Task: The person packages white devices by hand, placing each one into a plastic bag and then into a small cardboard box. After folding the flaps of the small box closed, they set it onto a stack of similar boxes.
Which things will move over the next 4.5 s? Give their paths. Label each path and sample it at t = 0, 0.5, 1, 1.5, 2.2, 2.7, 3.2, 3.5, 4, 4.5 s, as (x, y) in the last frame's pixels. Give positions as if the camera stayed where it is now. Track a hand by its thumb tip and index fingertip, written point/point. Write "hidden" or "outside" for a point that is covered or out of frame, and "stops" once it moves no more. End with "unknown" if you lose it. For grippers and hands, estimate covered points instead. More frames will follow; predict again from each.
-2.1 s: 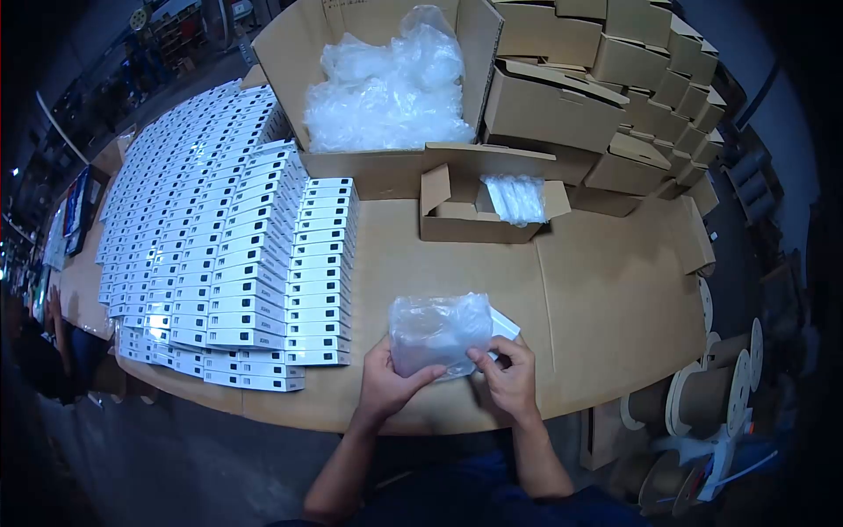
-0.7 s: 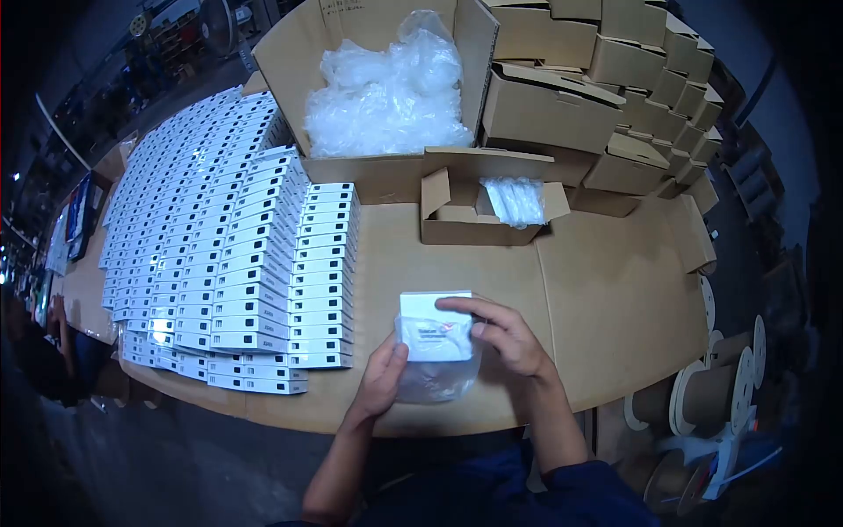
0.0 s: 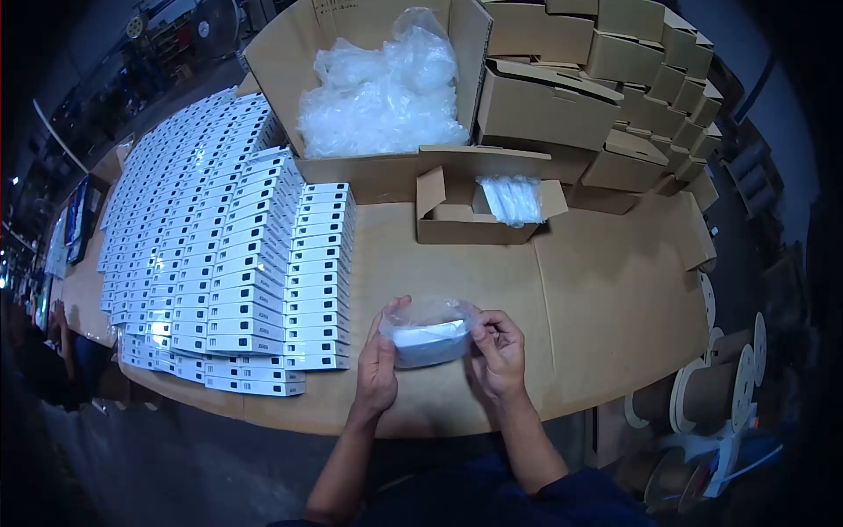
white square device with logo: (429, 343) (436, 337) (434, 336) (433, 345) (439, 340) (491, 245) (544, 208) (496, 188) (485, 198) (481, 201)
clear plastic bag: (429, 333) (430, 333) (430, 338) (432, 343) (440, 341) (489, 246) (544, 204) (495, 186) (485, 195) (481, 198)
left hand: (383, 334)/(397, 305) (413, 343)/(405, 305) (403, 337)/(415, 331) (392, 333)/(401, 314) (418, 346)/(420, 327) (453, 273)/(450, 235) (475, 251)/(478, 217) (450, 263)/(476, 227) (449, 270)/(475, 235) (457, 271)/(474, 228)
right hand: (474, 331)/(475, 320) (446, 350)/(452, 317) (484, 334)/(483, 331) (447, 354)/(442, 329) (455, 348)/(457, 315) (518, 270)/(525, 259) (559, 231)/(570, 227) (507, 213)/(518, 205) (482, 211)/(490, 206) (490, 238)/(499, 198)

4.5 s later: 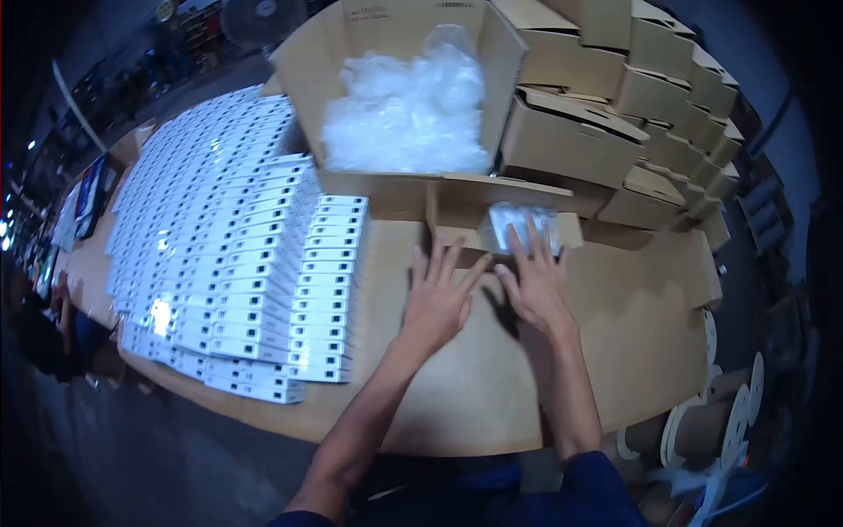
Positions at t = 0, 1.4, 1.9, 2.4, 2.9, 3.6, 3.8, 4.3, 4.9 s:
white square device with logo: (316, 374) (342, 408) (408, 255) (469, 95) (481, 75) (459, 308) (458, 323) (448, 343) (455, 344)
clear plastic bag: hidden hidden hidden hidden (379, 65) (413, 349) (418, 372) (408, 370) (431, 383)
left hand: (467, 298)/(488, 258) (339, 438)/(345, 426) (377, 315)/(381, 289) (385, 138)/(393, 129) (354, 66)/(354, 66) (380, 353)/(384, 331) (382, 339)/(386, 338) (366, 343)/(370, 340) (417, 364)/(417, 351)
right hand: (503, 268)/(516, 228) (399, 387)/(375, 352) (414, 277)/(397, 267) (467, 118)/(447, 98) (445, 100)/(459, 65) (441, 338)/(445, 330) (448, 354)/(445, 347) (435, 361)/(432, 364) (439, 365)/(445, 363)

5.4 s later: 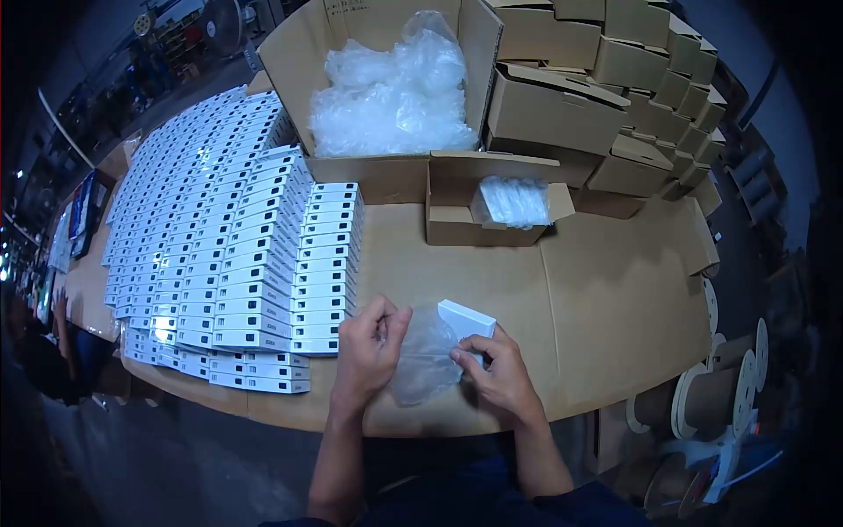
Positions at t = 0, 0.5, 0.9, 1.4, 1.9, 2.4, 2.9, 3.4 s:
white square device with logo: (465, 329) (487, 307) (497, 268) (464, 306) (446, 312) (439, 327) (428, 314) (428, 337)
clear plastic bag: (425, 356) (426, 336) (443, 345) (438, 349) (438, 351) (440, 370) (432, 351) (426, 330)
left hand: (404, 313)/(392, 324) (453, 355)/(434, 318) (453, 367)/(439, 336) (452, 363)/(441, 335) (451, 365)/(436, 336) (404, 339)/(426, 329) (383, 324)/(407, 310) (376, 327)/(398, 296)
right hand: (454, 354)/(458, 349) (479, 335)/(476, 323) (517, 286)/(552, 258) (478, 304)/(500, 282) (459, 303)/(471, 284) (446, 307)/(454, 286) (457, 322)/(464, 309) (468, 327)/(470, 320)

